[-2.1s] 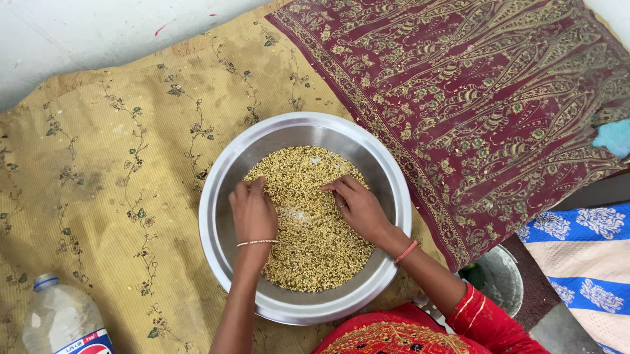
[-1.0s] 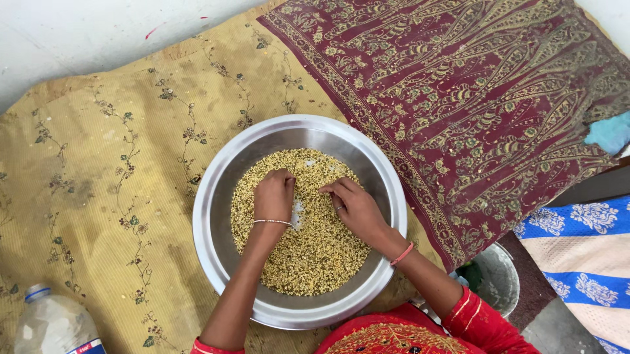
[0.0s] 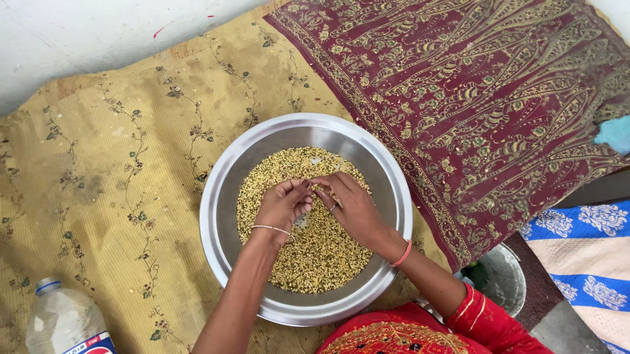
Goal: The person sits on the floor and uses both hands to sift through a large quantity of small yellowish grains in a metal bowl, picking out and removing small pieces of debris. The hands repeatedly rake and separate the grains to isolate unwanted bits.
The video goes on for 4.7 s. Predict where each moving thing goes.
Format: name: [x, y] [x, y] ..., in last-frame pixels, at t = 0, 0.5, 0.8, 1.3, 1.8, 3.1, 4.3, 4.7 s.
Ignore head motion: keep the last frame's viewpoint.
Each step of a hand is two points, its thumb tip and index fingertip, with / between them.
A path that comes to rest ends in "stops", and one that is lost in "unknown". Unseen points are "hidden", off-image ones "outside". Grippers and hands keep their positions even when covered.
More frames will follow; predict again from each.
left hand: [307, 184]/[312, 187] [304, 189]/[310, 192] [292, 185]/[298, 180] [317, 199]/[306, 180] [264, 194]/[268, 189] [269, 181]/[270, 181] [310, 182]/[299, 164] [280, 203]/[285, 206]
right hand: [321, 196]/[314, 178] [319, 196]/[315, 186] [328, 164]/[336, 142] [345, 184]/[337, 161] [343, 187]/[334, 174] stops

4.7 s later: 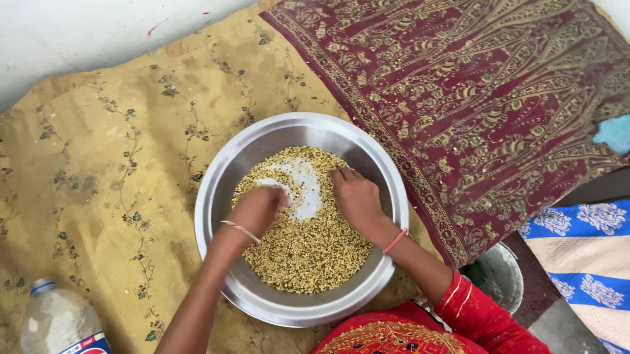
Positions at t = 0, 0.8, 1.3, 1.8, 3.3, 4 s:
left hand: [277, 202]/[282, 205] [295, 175]/[295, 175] [293, 173]/[293, 173] [291, 174]/[292, 174] [291, 171]/[291, 172] [298, 168]/[299, 168]
right hand: [341, 187]/[331, 172] [338, 187]/[329, 174] [311, 178]/[311, 173] [321, 141]/[314, 127] [333, 154]/[330, 143] [342, 178]/[333, 168]

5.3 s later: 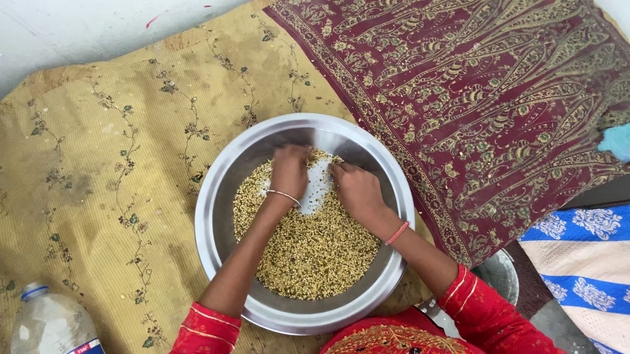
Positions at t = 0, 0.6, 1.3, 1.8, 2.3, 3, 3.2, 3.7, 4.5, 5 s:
left hand: [304, 158]/[314, 152] [290, 197]/[303, 189] [288, 167]/[288, 167] [292, 168]/[289, 164] [269, 141]/[278, 141] [275, 163]/[282, 161] [276, 164]/[282, 161] [275, 165]/[281, 162] [276, 165]/[282, 162] [267, 162]/[272, 159]
right hand: [343, 182]/[331, 166] [341, 181]/[332, 165] [337, 179]/[328, 166] [324, 182]/[315, 170] [328, 175]/[316, 155] [318, 162]/[311, 153] [308, 160]/[306, 155] [313, 166]/[317, 162] [306, 160]/[304, 156] [316, 150]/[312, 143]

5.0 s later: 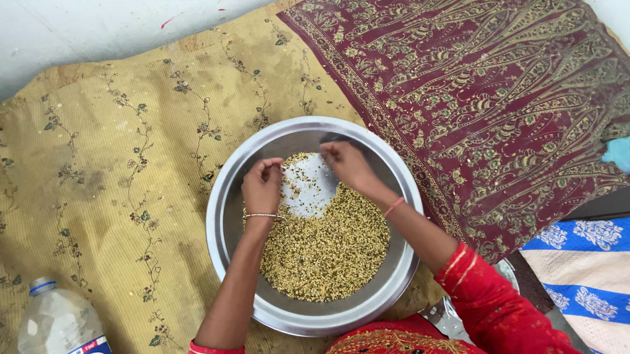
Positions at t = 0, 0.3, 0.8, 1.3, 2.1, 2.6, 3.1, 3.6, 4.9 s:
left hand: [276, 164]/[280, 162] [265, 160]/[271, 154] [268, 161]/[276, 156] [333, 243]/[360, 226] [292, 215]/[300, 211] [296, 193]/[297, 192] [297, 177]/[295, 177] [288, 175]/[293, 175] [275, 186]/[280, 177]
right hand: [324, 154]/[319, 147] [291, 195]/[278, 185] [340, 168]/[319, 167] [346, 175]/[327, 165] [345, 181]/[325, 168] [343, 181]/[325, 169] [342, 182]/[325, 170] stops

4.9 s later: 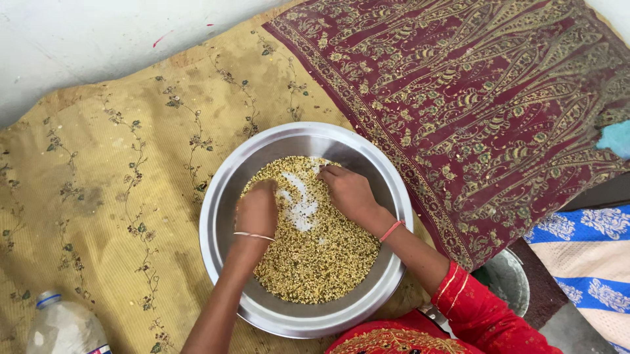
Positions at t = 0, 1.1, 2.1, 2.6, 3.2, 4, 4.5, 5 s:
left hand: [267, 193]/[273, 184] [287, 204]/[289, 186] [289, 202]/[290, 188] [289, 203]/[291, 188] [289, 201]/[292, 189] [315, 204]/[312, 201] [307, 199]/[306, 197] [286, 193]/[287, 187]
right hand: [333, 184]/[321, 176] [333, 177]/[322, 167] [323, 188]/[330, 183] [344, 168]/[335, 159] [336, 183]/[326, 174] [326, 200]/[327, 195] [337, 148]/[331, 141] [317, 241]/[308, 245]

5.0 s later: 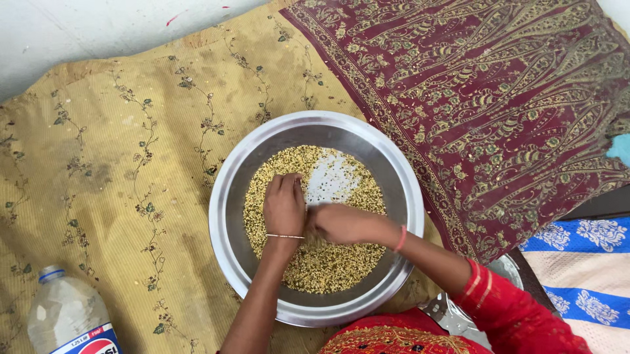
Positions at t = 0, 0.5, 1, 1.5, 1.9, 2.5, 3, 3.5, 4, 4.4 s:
left hand: [297, 182]/[298, 176] [308, 187]/[308, 185] [310, 191]/[309, 190] [291, 184]/[292, 177] [277, 192]/[266, 171] [309, 204]/[318, 205] [287, 186]/[284, 176] [290, 184]/[285, 176] [296, 191]/[304, 178] [266, 186]/[261, 166]
right hand: [324, 232]/[315, 235] [328, 175]/[325, 170] [322, 179]/[327, 177] [328, 150]/[317, 143] [319, 184]/[305, 183] [334, 165]/[323, 159] [311, 175]/[312, 170] [345, 113]/[336, 110] [328, 163]/[320, 153] [318, 172]/[302, 153]

